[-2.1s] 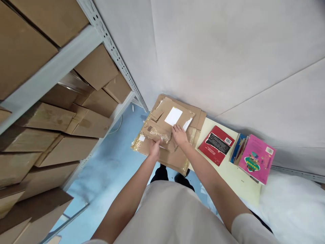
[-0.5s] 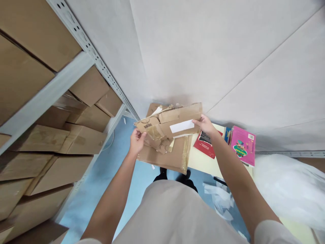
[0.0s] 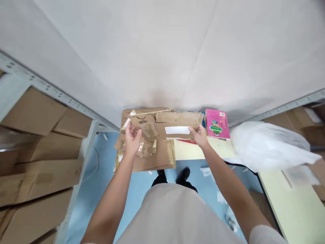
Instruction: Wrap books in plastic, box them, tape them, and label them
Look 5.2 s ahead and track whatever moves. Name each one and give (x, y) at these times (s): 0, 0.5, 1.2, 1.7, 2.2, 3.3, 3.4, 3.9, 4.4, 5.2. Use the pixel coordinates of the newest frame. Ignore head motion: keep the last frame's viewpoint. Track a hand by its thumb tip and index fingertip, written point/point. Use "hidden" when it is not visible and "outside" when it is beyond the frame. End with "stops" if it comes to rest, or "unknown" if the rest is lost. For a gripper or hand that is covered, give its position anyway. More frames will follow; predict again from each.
small cardboard box with white label: (164, 126) (246, 157) outside outside hidden outside outside outside outside outside
left hand: (142, 130)/(134, 122) (230, 143)/(221, 132) outside outside unknown
right hand: (189, 127)/(190, 124) (272, 183)/(264, 181) outside outside outside outside outside outside outside outside

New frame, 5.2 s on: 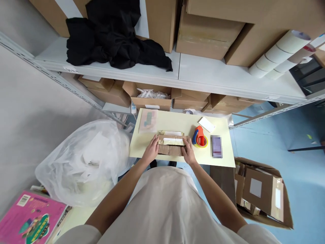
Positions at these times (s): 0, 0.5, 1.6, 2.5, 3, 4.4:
small cardboard box with white label: (171, 143) (173, 141) (172, 139) (170, 140) (167, 145) (161, 150)
blue and orange tape dispenser: (199, 137) (199, 137) (199, 137) (199, 135) (179, 136) (172, 137)
left hand: (158, 145)/(159, 137) (171, 154)/(165, 135) (167, 151)/(164, 134) (169, 152)/(171, 140) (168, 155)/(171, 144) (158, 133)/(159, 135)
right hand: (183, 147)/(183, 139) (182, 148)/(184, 138) (181, 154)/(183, 134) (193, 139)/(195, 139) (188, 132)/(193, 141) (176, 134)/(185, 140)

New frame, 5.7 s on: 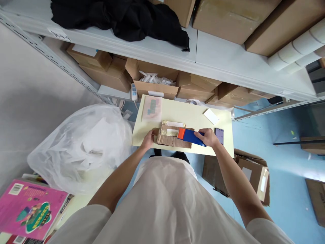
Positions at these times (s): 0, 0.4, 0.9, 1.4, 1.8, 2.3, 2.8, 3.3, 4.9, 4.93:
small cardboard box with white label: (172, 136) (174, 135) (175, 131) (171, 130) (171, 130) (170, 129) (168, 131) (173, 131) (177, 130) (177, 130)
blue and orange tape dispenser: (191, 137) (194, 136) (212, 133) (210, 130) (217, 129) (211, 130) (208, 134) (208, 130) (215, 132) (215, 132)
left hand: (159, 135)/(157, 129) (164, 145)/(171, 125) (162, 139)/(167, 122) (185, 146)/(188, 124) (188, 141)/(192, 127) (188, 140)/(192, 133) (188, 140)/(190, 134) (185, 142)/(186, 123) (166, 137)/(161, 128) (165, 139)/(161, 129)
right hand: (194, 132)/(202, 139) (195, 133)/(202, 139) (210, 131)/(217, 137) (205, 130)/(211, 135) (210, 131)/(216, 136) (200, 130)/(206, 134) (193, 131)/(195, 133) (201, 133)/(203, 135) (187, 141)/(192, 130) (186, 143)/(192, 131)

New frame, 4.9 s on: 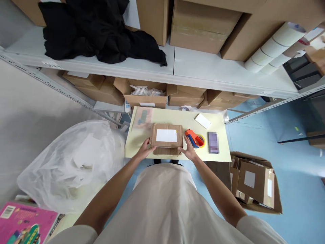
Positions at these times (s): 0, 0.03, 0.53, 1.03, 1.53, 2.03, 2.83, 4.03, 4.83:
pink book wrapped in plastic: (143, 117) (143, 117) (143, 117) (143, 117) (143, 117) (143, 117) (143, 117) (141, 115) (176, 121)
left hand: (156, 147)/(152, 137) (156, 148)/(152, 138) (154, 148)/(154, 139) (154, 132)/(151, 126) (158, 141)/(156, 135) (161, 149)/(156, 134) (161, 148)/(154, 130) (135, 125)/(134, 119) (162, 122)/(166, 118)
right hand: (177, 148)/(182, 137) (177, 150)/(182, 137) (181, 151)/(180, 138) (187, 134)/(191, 127) (188, 138)/(184, 137) (182, 147)/(180, 130) (183, 147)/(183, 124) (182, 147)/(183, 125) (182, 147)/(183, 131)

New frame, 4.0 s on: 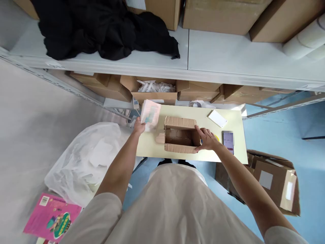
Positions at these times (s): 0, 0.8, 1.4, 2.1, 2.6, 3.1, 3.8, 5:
blue and orange tape dispenser: (214, 139) (214, 139) (214, 139) (214, 139) (214, 139) (214, 139) (214, 139) (219, 129)
pink book wrapped in plastic: (150, 114) (190, 125) (187, 136) (181, 135) (181, 135) (181, 135) hidden hidden
left hand: (145, 124)/(143, 118) (173, 125)/(179, 120) (172, 133)/(178, 131) (161, 135)/(150, 124) (168, 159)/(168, 133) (165, 143)/(167, 136) (165, 141)/(164, 132) unknown
right hand: (194, 149)/(196, 125) (194, 149)/(195, 131) (194, 148)/(196, 125) (195, 145)/(202, 125) (200, 150)/(193, 138) (198, 144)/(196, 139) (198, 142)/(192, 133) (224, 133)/(221, 136)

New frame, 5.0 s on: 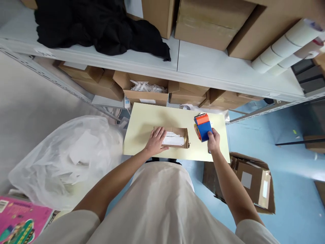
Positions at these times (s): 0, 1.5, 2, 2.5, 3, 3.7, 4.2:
small cardboard box with white label: hidden (184, 142) (184, 142) (184, 142) (183, 141) (186, 142) (173, 135)
blue and orange tape dispenser: (203, 127) (184, 134) (194, 130) (194, 138) (193, 139) (193, 137) (179, 131)
right hand: (207, 130)/(205, 134) (187, 128)/(195, 135) (196, 124)/(207, 132) (195, 132)/(200, 138) (194, 134)/(200, 138) (193, 132)/(197, 136) (177, 126)/(183, 130)

